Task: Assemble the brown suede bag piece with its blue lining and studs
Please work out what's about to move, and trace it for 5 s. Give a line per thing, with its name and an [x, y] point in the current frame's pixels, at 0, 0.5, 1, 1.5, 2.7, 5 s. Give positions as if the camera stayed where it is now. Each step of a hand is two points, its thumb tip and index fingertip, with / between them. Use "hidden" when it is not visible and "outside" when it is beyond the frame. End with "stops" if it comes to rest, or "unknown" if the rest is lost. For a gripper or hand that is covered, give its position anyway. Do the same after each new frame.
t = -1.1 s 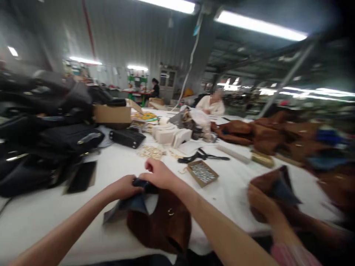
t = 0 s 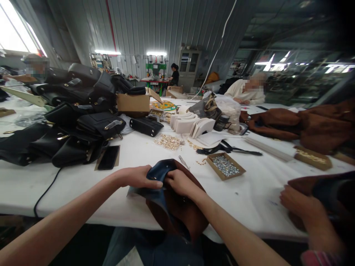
brown suede bag piece with blue lining: [171, 198] [171, 200] [171, 203] [172, 203] [173, 209] [182, 241]
left hand: [164, 185]/[155, 180] [170, 185]/[159, 173] [153, 179]/[155, 176] [151, 180]/[151, 180] [155, 182]/[155, 177] [158, 217]/[177, 213]
right hand: [165, 180]/[166, 185] [166, 185]/[167, 187] [165, 186]/[162, 186] [164, 182]/[162, 184] [160, 186]/[157, 177] [212, 224]/[203, 211]

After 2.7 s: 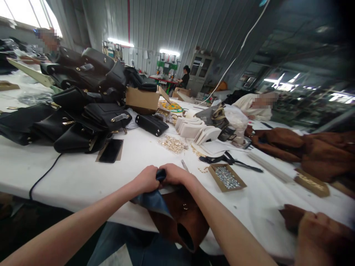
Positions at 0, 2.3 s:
brown suede bag piece with blue lining: [173, 211] [198, 253]
left hand: [158, 181]/[158, 175] [177, 225]/[196, 223]
right hand: [162, 186]/[160, 176] [227, 239]/[219, 225]

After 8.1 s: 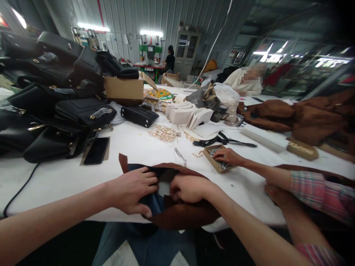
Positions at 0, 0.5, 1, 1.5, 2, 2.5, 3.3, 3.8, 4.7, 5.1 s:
brown suede bag piece with blue lining: [173, 198] [171, 199] [170, 199] [168, 200] [168, 202] [169, 202] [168, 202] [170, 206] [180, 211] [167, 238]
left hand: [154, 218]/[158, 194] [150, 220]/[158, 196] [152, 220]/[159, 199] [152, 221]/[167, 204] [153, 240]/[164, 235] [153, 239]/[164, 207] [148, 176]/[154, 171] [154, 180]/[155, 180] [154, 190]/[150, 188] [143, 208]/[156, 190]
right hand: [217, 159]/[218, 159] [166, 190]/[164, 191] [167, 188]/[165, 189] [167, 190]/[167, 194] [164, 181]/[160, 180] [162, 187]/[160, 189] [159, 187]/[162, 187] [156, 170]/[154, 164] [159, 181]/[156, 181] [170, 191]/[170, 194]

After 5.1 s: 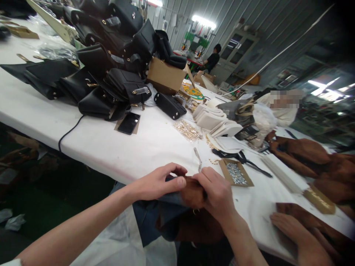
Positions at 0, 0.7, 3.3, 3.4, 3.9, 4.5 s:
brown suede bag piece with blue lining: [191, 211] [208, 244] hidden hidden hidden [195, 235]
left hand: [188, 181]/[189, 174] [200, 220]/[222, 217] [212, 163]/[216, 163] [211, 162]/[217, 163] [208, 157]/[210, 160] [221, 184]/[223, 188]

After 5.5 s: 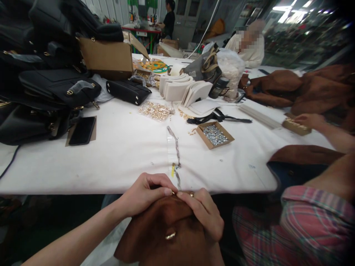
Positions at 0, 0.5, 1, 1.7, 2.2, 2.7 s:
brown suede bag piece with blue lining: [164, 233] [160, 233] [168, 179] [163, 161] [167, 162] [179, 162]
left hand: [174, 192]/[176, 194] [166, 194]/[171, 199] [136, 168]/[150, 156] [160, 177]/[158, 158] [170, 224]/[170, 184] [175, 217]/[165, 171]
right hand: [185, 201]/[179, 193] [182, 200]/[175, 193] [183, 148]/[183, 147] [221, 161]/[223, 154] [189, 154]/[184, 150] [192, 172]/[185, 172]

